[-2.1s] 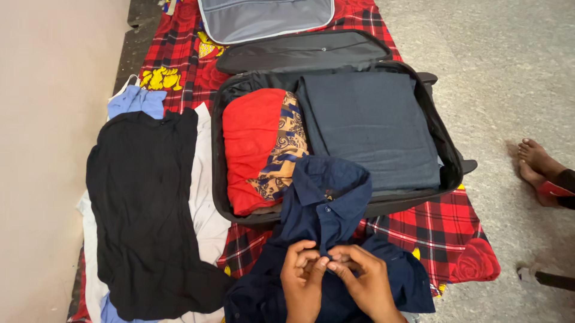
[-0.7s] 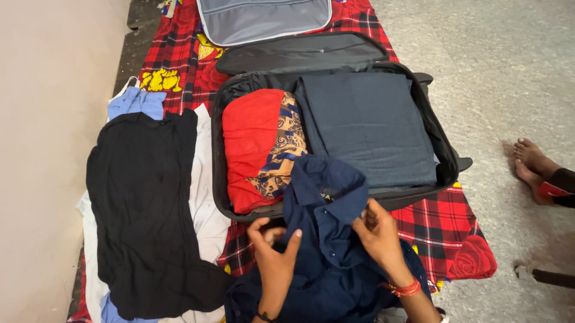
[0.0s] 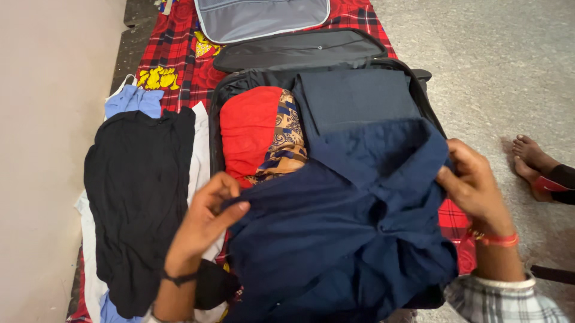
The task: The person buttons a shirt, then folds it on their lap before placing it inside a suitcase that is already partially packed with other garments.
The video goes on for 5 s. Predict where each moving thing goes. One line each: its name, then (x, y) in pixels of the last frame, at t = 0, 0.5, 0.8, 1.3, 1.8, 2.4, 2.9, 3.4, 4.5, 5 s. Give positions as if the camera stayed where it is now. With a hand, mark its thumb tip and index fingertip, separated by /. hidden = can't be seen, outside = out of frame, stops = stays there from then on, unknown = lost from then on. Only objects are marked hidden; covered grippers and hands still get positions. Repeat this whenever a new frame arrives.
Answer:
navy blue button-up shirt: (341, 233) (316, 198) (312, 200) (305, 201) (303, 205) (304, 210) (298, 211) (298, 214) (296, 196) (296, 202)
left hand: (250, 205)/(238, 196) (220, 114)/(209, 109) (242, 106)/(230, 93) (279, 235)/(277, 218) (266, 240)/(262, 232) (251, 259)/(249, 251) (300, 293)/(299, 291) (323, 239)/(324, 227) (319, 209)/(318, 205) (324, 215)/(324, 212)
right hand: (433, 166)/(427, 152) (403, 98)/(414, 87) (372, 115)/(375, 99) (392, 201)/(393, 197) (393, 233)/(404, 204) (402, 252)/(408, 245) (362, 279)/(362, 266) (349, 235)/(353, 214) (338, 201)/(339, 196) (333, 217)/(334, 211)

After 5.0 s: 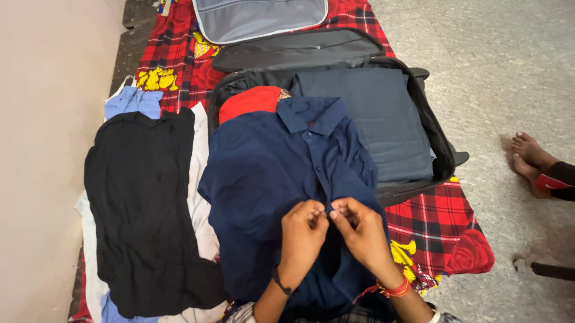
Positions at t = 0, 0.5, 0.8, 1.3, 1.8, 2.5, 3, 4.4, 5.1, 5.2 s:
navy blue button-up shirt: (295, 199) (294, 202) (293, 203) (293, 203) (293, 203) (291, 203) (292, 203) (293, 198) (285, 199) (284, 182)
left hand: (323, 211)/(322, 208) (324, 218)/(324, 214) (322, 218)/(322, 217) (326, 221)/(324, 216) (324, 220)/(324, 216) (322, 222)/(322, 217) (323, 222)/(324, 218) (318, 210)/(317, 212) (307, 174)/(303, 162) (302, 192)/(301, 182)
right hand: (332, 213)/(333, 208) (334, 219)/(335, 206) (333, 221)/(334, 214) (330, 223)/(331, 215) (330, 223)/(330, 213) (333, 224)/(331, 214) (331, 222)/(327, 214) (335, 226)/(340, 212) stops

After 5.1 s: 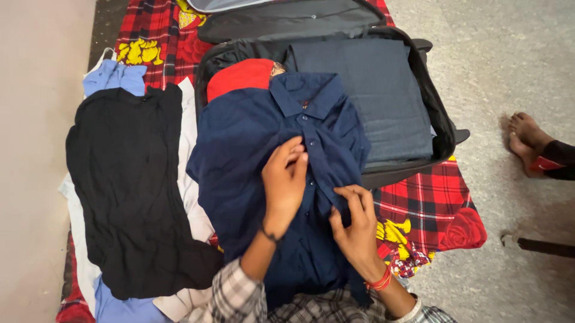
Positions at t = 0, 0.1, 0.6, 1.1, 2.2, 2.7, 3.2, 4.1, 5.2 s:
navy blue button-up shirt: (280, 179) (280, 163) (281, 178) (279, 181) (278, 182) (280, 182) (278, 185) (279, 182) (281, 173)
left hand: (304, 154)/(299, 141) (299, 173)/(297, 163) (314, 190)/(312, 182) (318, 215)/(317, 205) (318, 244)/(316, 235) (319, 244)/(321, 235) (320, 241)/(317, 238) (314, 234)/(312, 232) (308, 197)/(306, 188)
right hand: (336, 208)/(340, 188) (336, 206)/(341, 190) (329, 197)/(336, 182) (331, 216)/(333, 206) (331, 247)/(326, 239) (328, 245)/(327, 239) (324, 248)/(326, 244) (322, 241)/(324, 240) (321, 209)/(329, 191)

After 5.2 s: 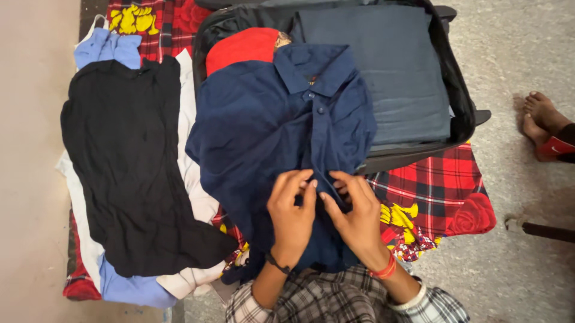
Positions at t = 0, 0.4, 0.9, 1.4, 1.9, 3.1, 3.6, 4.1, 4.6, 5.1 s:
left hand: (312, 182)/(310, 172) (309, 180)/(308, 170) (319, 176)/(316, 173) (316, 208)/(313, 206) (314, 213)/(313, 211) (320, 213)/(318, 209) (315, 210)/(314, 211) (308, 250)/(302, 248) (309, 244)/(304, 242) (310, 245)/(307, 242)
right hand: (325, 194)/(334, 175) (354, 186)/(358, 171) (343, 187)/(347, 179) (334, 214)/(334, 202) (326, 221)/(328, 210) (324, 218)/(326, 211) (325, 215)/(325, 213) (333, 206)/(332, 209) stops

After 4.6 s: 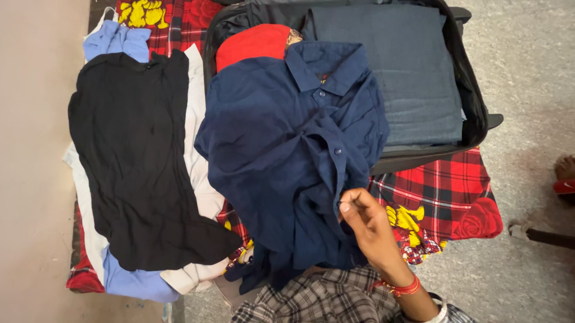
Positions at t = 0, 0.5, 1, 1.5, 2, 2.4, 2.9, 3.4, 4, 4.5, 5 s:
left hand: (317, 242)/(312, 239) (318, 242)/(314, 239) (318, 242)/(315, 239) (333, 219)/(328, 208) (327, 220)/(327, 214) (312, 207)/(306, 195) (326, 218)/(319, 209) (328, 222)/(327, 212) (331, 223)/(332, 211) (326, 216)/(325, 211) (323, 216)/(322, 212)
right hand: (343, 205)/(341, 209) (341, 205)/(339, 209) (343, 203)/(341, 207) (357, 190)/(354, 190) (347, 227)/(348, 198) (347, 222)/(347, 211) (347, 219)/(346, 203) (344, 221)/(347, 198) (340, 220)/(343, 200) (335, 223)/(339, 201) (334, 222)/(339, 199)

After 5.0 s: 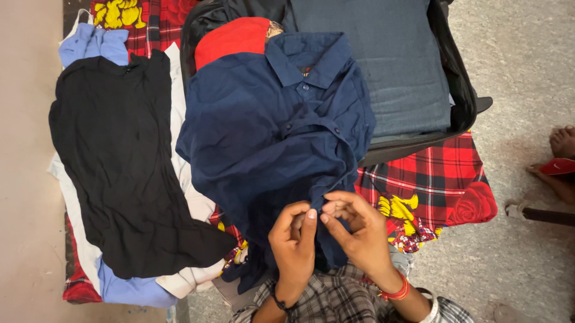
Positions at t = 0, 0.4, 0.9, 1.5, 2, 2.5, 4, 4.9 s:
left hand: (313, 213)/(312, 208) (315, 211)/(312, 207) (314, 210)/(314, 209) (303, 158)/(303, 158) (315, 215)/(301, 204) (298, 213)/(296, 201) (310, 219)/(293, 196) (314, 219)/(298, 209)
right hand: (324, 218)/(328, 194) (324, 215)/(332, 191) (328, 213)/(340, 196) (325, 217)/(336, 192) (334, 201)/(331, 193) (333, 210)/(331, 195) (327, 222)/(323, 214) (324, 222)/(326, 216)

